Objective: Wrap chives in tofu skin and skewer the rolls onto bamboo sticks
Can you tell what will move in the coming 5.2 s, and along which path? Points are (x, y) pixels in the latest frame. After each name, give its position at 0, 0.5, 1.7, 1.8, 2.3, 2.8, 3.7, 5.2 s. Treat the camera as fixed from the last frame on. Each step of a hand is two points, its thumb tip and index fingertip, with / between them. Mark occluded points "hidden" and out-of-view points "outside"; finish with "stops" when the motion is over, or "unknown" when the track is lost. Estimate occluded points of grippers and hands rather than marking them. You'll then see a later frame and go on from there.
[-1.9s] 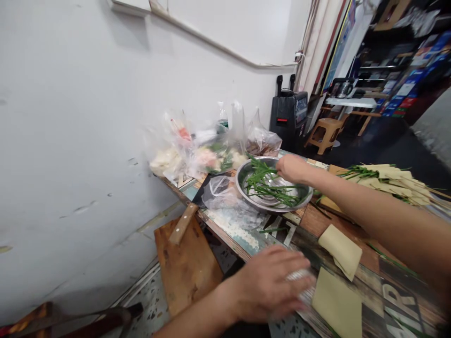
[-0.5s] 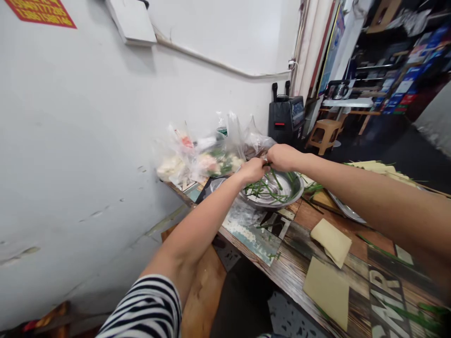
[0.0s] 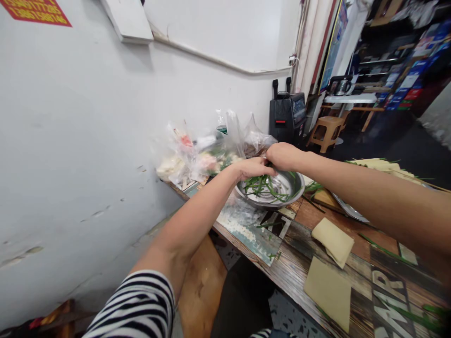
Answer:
bunch of green chives: (268, 166) (269, 165) (272, 164) (271, 164) (270, 163) (272, 161) (269, 162) (336, 297)
left hand: (275, 176)/(281, 169) (264, 168)/(267, 169) (267, 166)/(262, 173) (268, 165)/(263, 172) (266, 165)/(263, 172) (272, 162)/(270, 167) (273, 164)/(286, 162) (333, 299)/(338, 295)
right hand: (271, 165)/(270, 161) (273, 165)/(272, 159) (273, 170)/(272, 162) (273, 169)/(277, 166) (273, 168)/(274, 164) (272, 165)/(281, 169) (266, 157)/(276, 156) (352, 319)/(340, 315)

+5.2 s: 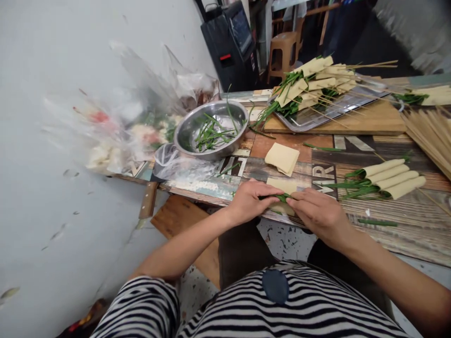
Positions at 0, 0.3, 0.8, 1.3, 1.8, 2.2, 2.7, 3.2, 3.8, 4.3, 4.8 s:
bunch of green chives: (283, 197) (283, 199) (284, 201) (287, 203) (289, 201) (291, 203) hidden hidden hidden hidden hidden
tofu skin sheet: (282, 191) (282, 191) (284, 193) (287, 194) (290, 193) (290, 194) (290, 195) (287, 194) stops
left hand: (281, 200)/(285, 195) (278, 200)/(283, 200) (275, 203)/(282, 203) (280, 211)/(284, 204) (285, 211)/(285, 203) (288, 205)/(287, 208) (290, 202)/(287, 207) (277, 207)/(283, 200) (287, 201)/(280, 204) (286, 200)/(282, 199) (284, 200)/(279, 202)
right hand: (292, 206)/(286, 208) (294, 210)/(284, 207) (297, 212)/(286, 210) (295, 216)/(293, 215) (295, 204)/(299, 213) (298, 207)/(297, 206) (301, 213)/(292, 208) (293, 207)/(292, 210) (295, 206)/(294, 209) (292, 207)/(291, 209) (292, 204)/(293, 209)

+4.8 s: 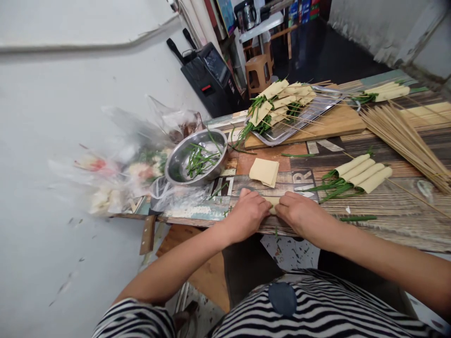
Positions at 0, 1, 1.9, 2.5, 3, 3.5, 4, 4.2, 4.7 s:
tofu skin sheet: (273, 204) (273, 203) (275, 196) (277, 192) (323, 156) (336, 153) (341, 156) stops
skewer of four tofu rolls: (363, 173) (363, 173) (363, 173) (363, 173) (363, 173) (362, 178) (363, 181) (364, 181) (367, 182)
left hand: (270, 212)/(266, 214) (270, 213)/(273, 207) (276, 206)/(273, 199) (276, 203)/(275, 198) (321, 161)/(318, 163) (338, 157)/(327, 160) (345, 159)/(331, 164) (345, 159)/(331, 165) (346, 160)/(334, 168)
right hand: (278, 214)/(280, 218) (279, 207)/(289, 215) (281, 204)/(281, 202) (280, 197)/(285, 201) (427, 202)/(418, 191) (436, 213)/(416, 204) (436, 216)/(415, 204) (436, 217)/(415, 203) (441, 219)/(419, 206)

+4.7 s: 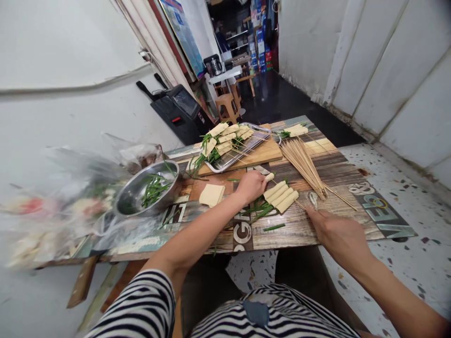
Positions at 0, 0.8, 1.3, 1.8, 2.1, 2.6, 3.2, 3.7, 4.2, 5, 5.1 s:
tofu skin sheet: (267, 178) (267, 178) (268, 179) (267, 179) (266, 180) (266, 180) (267, 179) (269, 177) (272, 179) (240, 206) (240, 206)
bamboo skewer: hidden hidden hidden (304, 153) (295, 148) (303, 216) (290, 186) (291, 190) (293, 196) (278, 194) (264, 206)
left hand: (268, 180)/(264, 187) (267, 181)/(264, 187) (265, 181)/(266, 178) (278, 201)/(270, 184) (278, 202)/(270, 186) (278, 201)/(270, 186) (265, 182)/(266, 184) (264, 180)/(264, 181) (268, 179)/(267, 176) (239, 208)/(239, 211) (238, 207)/(240, 207)
right hand: (318, 218)/(310, 210) (305, 207)/(301, 204) (314, 168)/(320, 174) (312, 158)/(319, 159) (315, 166)/(313, 167) (334, 248)/(326, 234) (314, 209)/(315, 211) (302, 202)/(306, 206) (304, 204)/(307, 209) (298, 219)/(291, 208) (291, 239)/(280, 225)

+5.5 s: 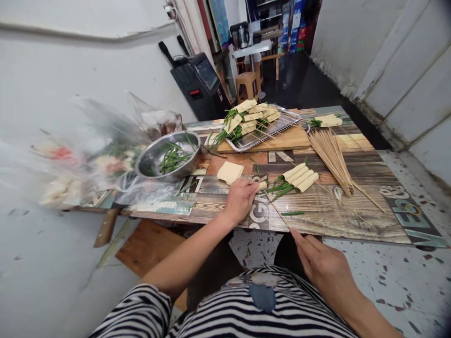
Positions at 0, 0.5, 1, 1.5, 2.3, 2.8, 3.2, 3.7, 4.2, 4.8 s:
tofu skin sheet: (260, 187) (260, 187) (259, 185) (256, 184) (218, 179) stops
bamboo skewer: (278, 211) (277, 210) (268, 199) (270, 193) (234, 183) stops
bamboo skewer: hidden hidden hidden hidden (343, 141) (333, 129) (347, 214) (337, 215) (331, 210) (322, 206)
left hand: (259, 188)/(261, 188) (258, 189)/(262, 188) (259, 189)/(263, 189) (250, 189)/(255, 187) (263, 182)/(262, 174) (303, 187)/(296, 179) (303, 190)/(295, 184) (303, 190)/(296, 183) (303, 189)/(296, 186) (303, 188)/(296, 187)
right hand: (300, 245)/(290, 229) (296, 241)/(287, 227) (285, 220)/(274, 210) (282, 205)/(281, 196) (348, 160)/(352, 162) (357, 162)/(350, 159) (401, 267)/(381, 241) (389, 263)/(367, 238) (382, 251)/(357, 232) (361, 239)/(344, 221)

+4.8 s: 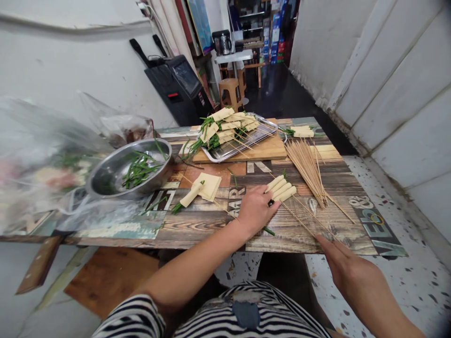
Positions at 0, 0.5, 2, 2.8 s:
skewer of four tofu rolls: (280, 189) (279, 188) (280, 192) (250, 125)
bamboo skewer: (298, 220) (296, 216) (297, 210) (260, 134)
left hand: (279, 202)/(273, 201) (279, 202)/(271, 198) (214, 224)/(222, 213) (203, 226)/(209, 218)
right hand: (334, 254)/(318, 236) (331, 251)/(315, 235) (315, 224)/(317, 230) (270, 134)/(276, 139)

